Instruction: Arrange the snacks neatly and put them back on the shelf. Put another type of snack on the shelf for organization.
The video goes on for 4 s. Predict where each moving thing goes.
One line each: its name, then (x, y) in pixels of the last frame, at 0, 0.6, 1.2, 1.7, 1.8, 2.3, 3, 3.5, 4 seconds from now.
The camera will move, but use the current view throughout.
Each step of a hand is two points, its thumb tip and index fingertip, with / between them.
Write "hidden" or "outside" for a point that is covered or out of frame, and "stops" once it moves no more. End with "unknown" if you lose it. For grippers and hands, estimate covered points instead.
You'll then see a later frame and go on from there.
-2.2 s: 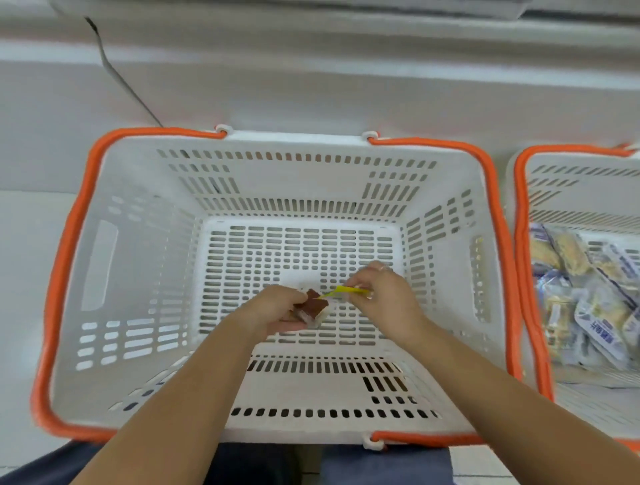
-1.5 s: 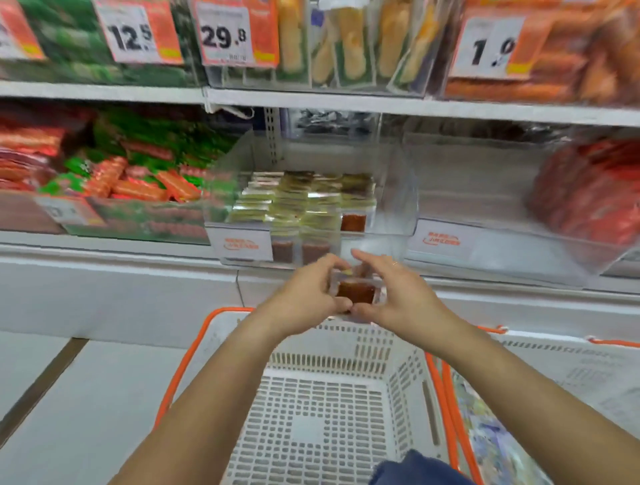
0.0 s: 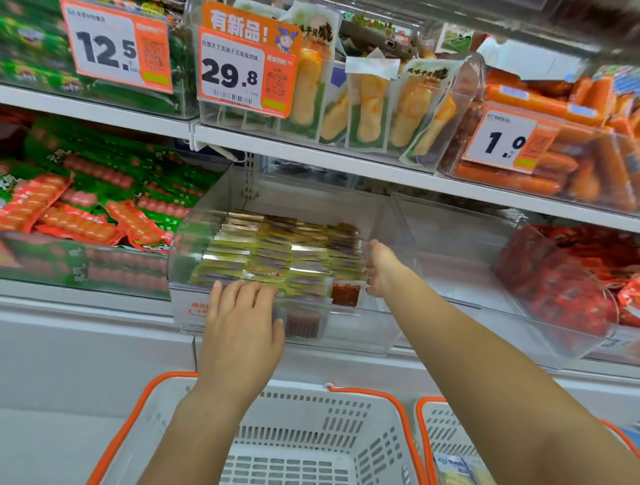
clear bin of gold snack packets: (288, 270) (285, 269) (290, 262) (292, 257) (293, 254) (290, 250) (284, 244) (259, 244) (259, 244)
left hand: (276, 328)/(274, 300) (268, 312)/(275, 302) (253, 303)/(257, 295) (252, 294)/(253, 286) (254, 285)/(255, 277) (260, 279)/(257, 264) (280, 285)/(260, 255) (437, 421)/(438, 403) outside/(482, 484)
right hand: (366, 245)/(361, 259) (368, 216)/(365, 238) (340, 309)/(344, 304) (341, 299)/(343, 294) (341, 293)/(342, 286) (344, 280)/(345, 275) (376, 307)/(374, 281) outside/(577, 476) outside

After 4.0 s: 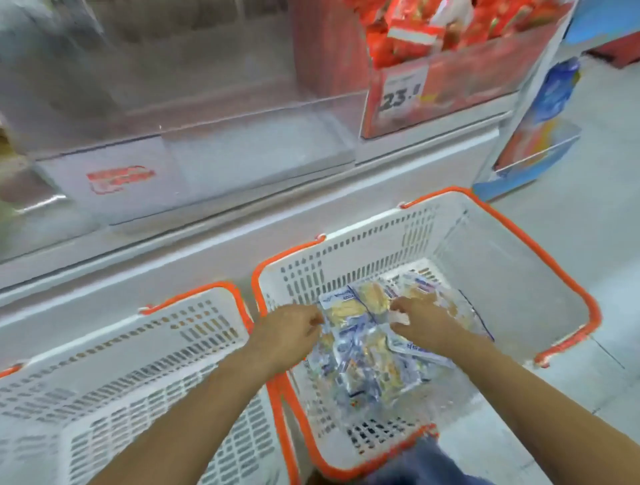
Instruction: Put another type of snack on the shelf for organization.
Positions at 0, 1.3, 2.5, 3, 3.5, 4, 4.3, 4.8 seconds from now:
white basket with orange handles holding cod packets: (415, 320) (398, 325) (267, 352) stops
stack of white and blue cod fillet packets: hidden hidden (355, 373) (316, 334) (300, 327) (305, 323) (307, 325) (316, 324)
left hand: (318, 317)/(324, 315) (276, 334)/(257, 304) (315, 384)/(310, 340) (259, 349)/(256, 351) (264, 331)/(275, 340) (259, 327)/(268, 328) (284, 314)/(288, 311) (275, 404)/(268, 384)
right hand: (390, 320)/(392, 306) (275, 379)/(272, 349) (354, 361)/(337, 332) (321, 331)/(342, 328) (310, 321)/(322, 327) (318, 314)/(314, 309) (313, 313)/(314, 314) (318, 317)/(317, 307)

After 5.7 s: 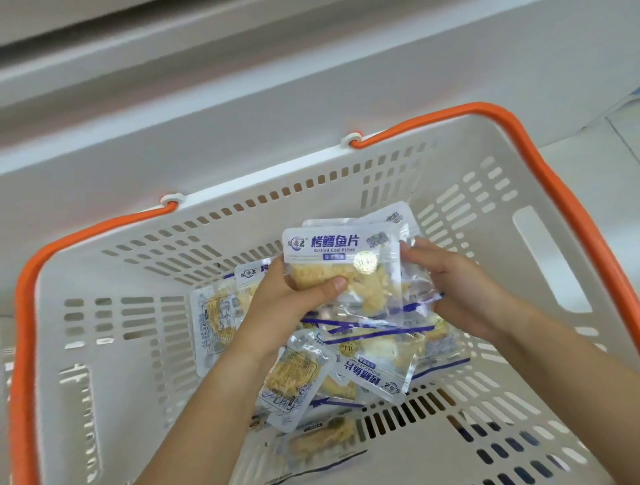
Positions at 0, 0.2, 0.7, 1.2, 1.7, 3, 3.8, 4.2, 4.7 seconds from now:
stack of white and blue cod fillet packets: (350, 275) (360, 283) hidden hidden hidden outside outside stops
left hand: (350, 285)/(318, 247) (358, 283)/(338, 275) unknown
right hand: (392, 242)/(381, 230) (372, 265)/(363, 240) unknown

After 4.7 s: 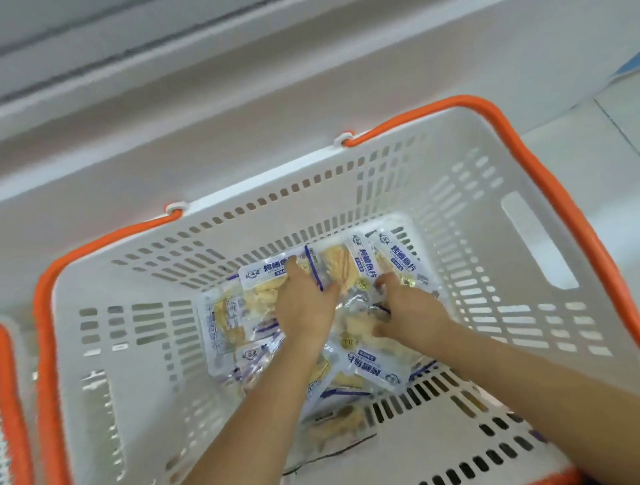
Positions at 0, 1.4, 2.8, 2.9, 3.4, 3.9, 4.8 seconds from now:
stack of white and blue cod fillet packets: (365, 305) (360, 280) (405, 281) (406, 275) (376, 291) hidden outside
left hand: (339, 272)/(296, 258) (345, 276)/(319, 282) (332, 261)/(322, 258) (313, 257)/(312, 259) (250, 295)/(252, 289) unknown
right hand: (371, 328)/(376, 284) (378, 274)/(382, 276) (402, 284)/(398, 270) (408, 275)/(404, 260) (560, 269)/(431, 233) unknown

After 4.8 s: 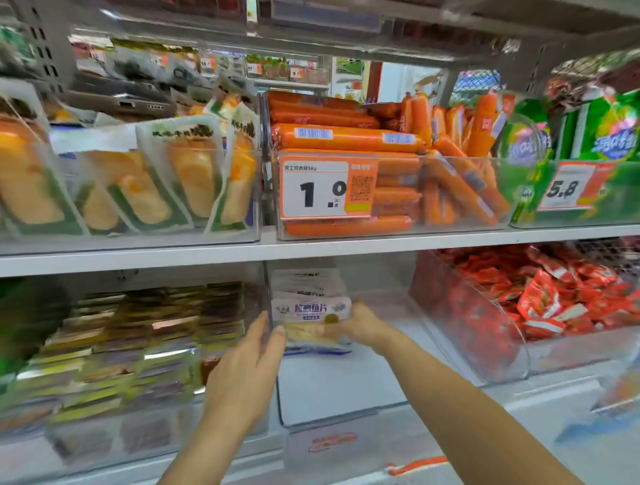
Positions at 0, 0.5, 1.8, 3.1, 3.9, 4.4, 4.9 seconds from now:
left hand: (278, 321)/(265, 301) (275, 322)/(266, 301) outside outside outside outside outside
right hand: (319, 329)/(322, 319) (316, 325)/(332, 304) outside outside outside outside outside

